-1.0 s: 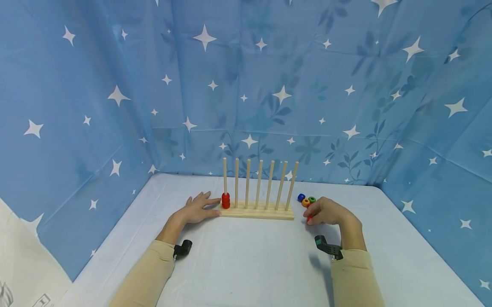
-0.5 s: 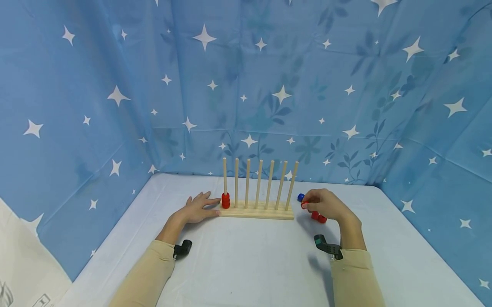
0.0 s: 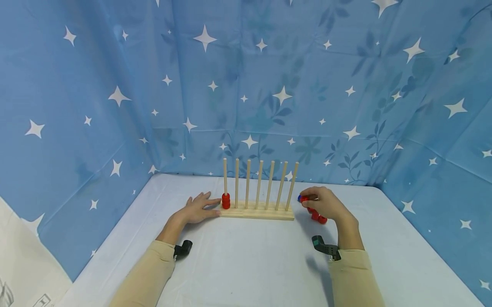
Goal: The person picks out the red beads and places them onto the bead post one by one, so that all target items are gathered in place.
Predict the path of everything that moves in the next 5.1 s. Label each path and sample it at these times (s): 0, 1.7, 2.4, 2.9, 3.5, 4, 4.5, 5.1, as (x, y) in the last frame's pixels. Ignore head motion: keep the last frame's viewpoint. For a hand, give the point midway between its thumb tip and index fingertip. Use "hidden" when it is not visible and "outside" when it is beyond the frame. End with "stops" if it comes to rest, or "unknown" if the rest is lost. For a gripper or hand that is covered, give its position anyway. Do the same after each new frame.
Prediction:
red wooden bead: (304, 200) (285, 194) (276, 190) (273, 185) (263, 179) (255, 178) (249, 172) (241, 163)
right hand: (306, 200) (285, 197) (276, 193) (272, 186) (263, 179) (256, 177) (250, 172) (242, 164)

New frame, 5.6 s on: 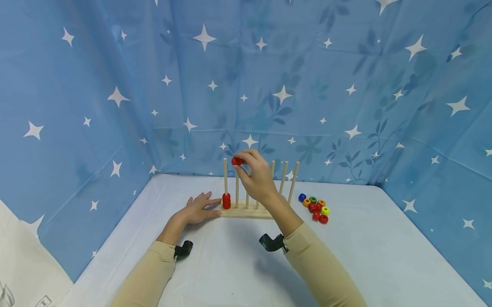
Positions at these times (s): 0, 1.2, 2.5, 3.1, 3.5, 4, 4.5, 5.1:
red wooden bead: (237, 161) (229, 159) stops
right hand: (237, 161) (229, 158) (227, 157) stops

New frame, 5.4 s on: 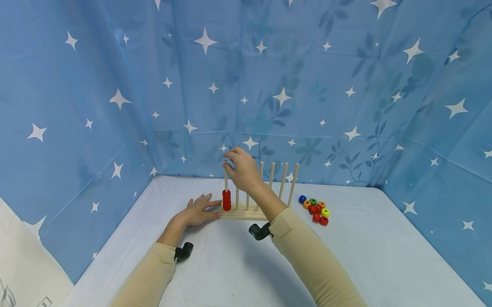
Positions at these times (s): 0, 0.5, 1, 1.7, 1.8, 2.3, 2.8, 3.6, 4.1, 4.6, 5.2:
right hand: (225, 161) (225, 158) (236, 158) (253, 169) (255, 170) (267, 170) (285, 166) (294, 166) (306, 166) (309, 169) (311, 175)

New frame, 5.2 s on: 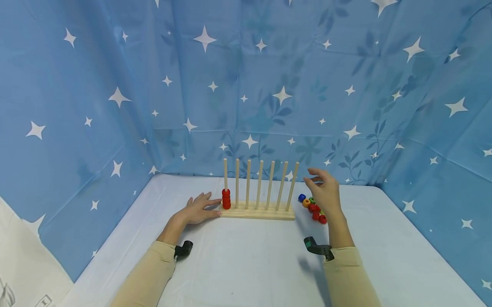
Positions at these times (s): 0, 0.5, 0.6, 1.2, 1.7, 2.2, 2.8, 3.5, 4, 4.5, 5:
red wooden bead: (311, 208) (311, 208) (311, 208) (311, 208) (311, 208) (311, 207) (311, 205) (310, 203) (306, 188) (305, 181) (305, 175)
right hand: (310, 174) (313, 183) (313, 184) (313, 195) (314, 204) (313, 208) (312, 209) (311, 207) (307, 188) (307, 181) (308, 174)

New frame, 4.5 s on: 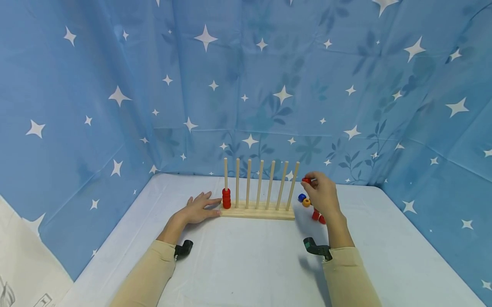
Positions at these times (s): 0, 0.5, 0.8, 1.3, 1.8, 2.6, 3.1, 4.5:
red wooden bead: (306, 181) (306, 175) (304, 171) (301, 167) (287, 169) (267, 173) (256, 170) (232, 159)
right hand: (307, 181) (308, 174) (306, 171) (302, 168) (288, 170) (268, 174) (257, 172) (233, 161)

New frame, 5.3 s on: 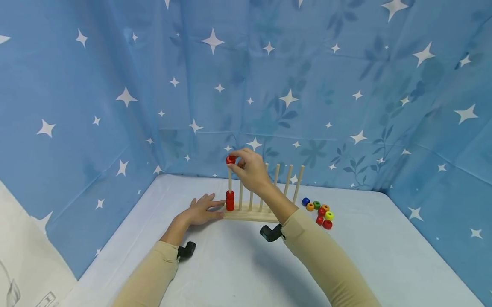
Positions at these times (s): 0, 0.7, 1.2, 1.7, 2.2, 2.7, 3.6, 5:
red wooden bead: (231, 159) (231, 159) (231, 160) (230, 162) (230, 164) (230, 170) (230, 189) (230, 189)
right hand: (231, 160) (231, 160) (230, 160) (230, 162) (231, 165) (231, 164) (236, 162) (263, 179)

